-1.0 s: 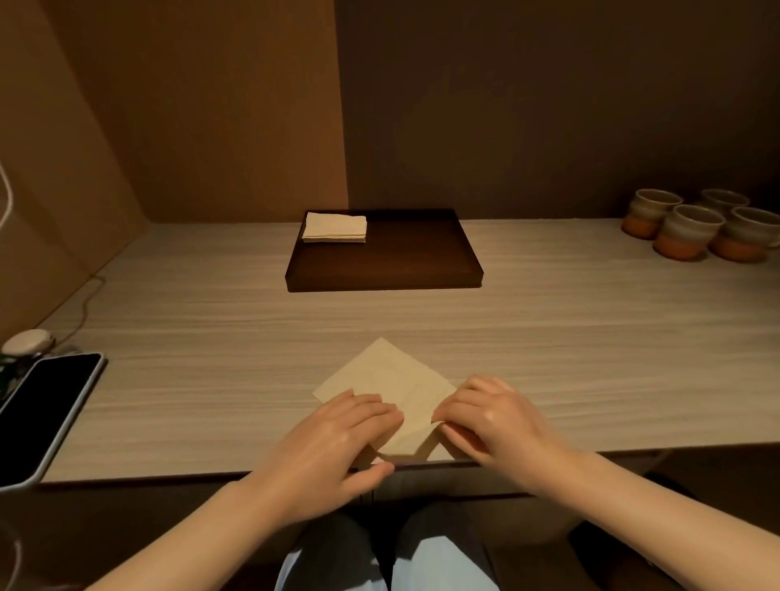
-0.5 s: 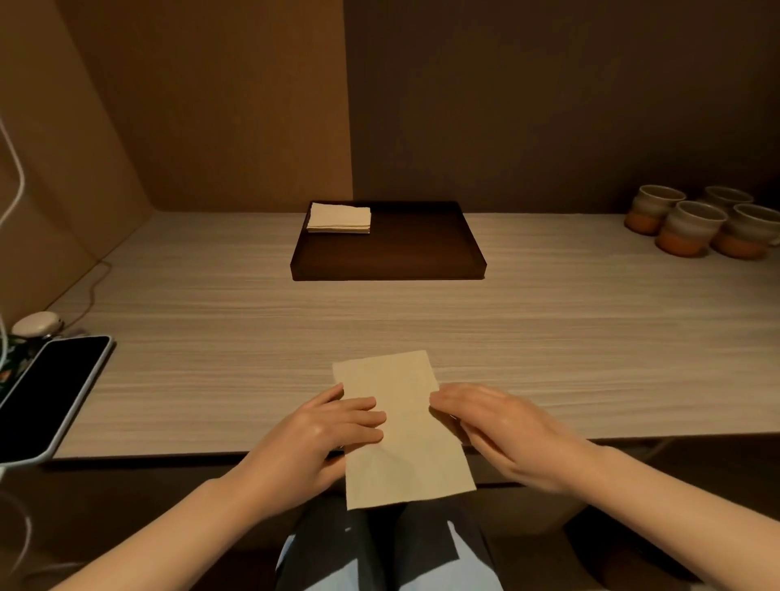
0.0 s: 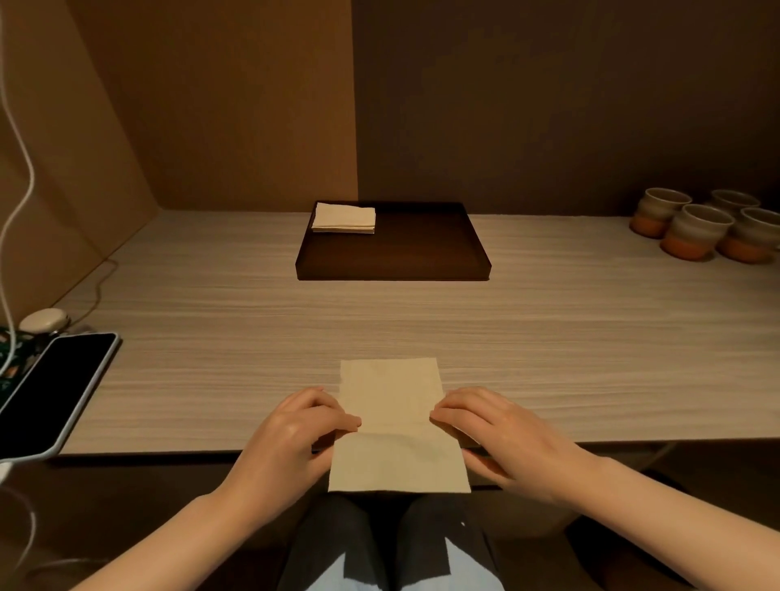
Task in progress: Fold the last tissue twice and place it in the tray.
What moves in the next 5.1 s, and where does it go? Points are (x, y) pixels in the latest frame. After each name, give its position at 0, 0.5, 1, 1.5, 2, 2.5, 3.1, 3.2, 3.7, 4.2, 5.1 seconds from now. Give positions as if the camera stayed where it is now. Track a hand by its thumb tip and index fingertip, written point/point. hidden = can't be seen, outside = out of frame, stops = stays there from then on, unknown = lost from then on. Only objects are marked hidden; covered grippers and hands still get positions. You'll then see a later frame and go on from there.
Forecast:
beige paper tissue: (395, 425) (395, 396) (397, 392) (399, 390) (396, 404) (390, 411) (367, 227) (362, 211) (338, 180) (342, 210) (344, 213)
left hand: (357, 444)/(364, 426) (353, 401)/(350, 372) (357, 390)/(345, 361) (392, 445)/(398, 391) (361, 464)/(384, 422) (369, 437)/(372, 438) (336, 216)/(338, 213) (326, 196)/(329, 199) (310, 172)/(317, 162) (315, 207)/(324, 202) (313, 219)/(322, 228)
right hand: (455, 452)/(430, 414) (446, 401)/(443, 415) (437, 384)/(453, 409) (444, 364)/(446, 365) (422, 449)/(412, 411) (421, 436)/(413, 430) (394, 202)/(383, 200) (385, 188)/(379, 186) (369, 183)/(358, 178) (368, 219)/(358, 213) (369, 226)/(360, 222)

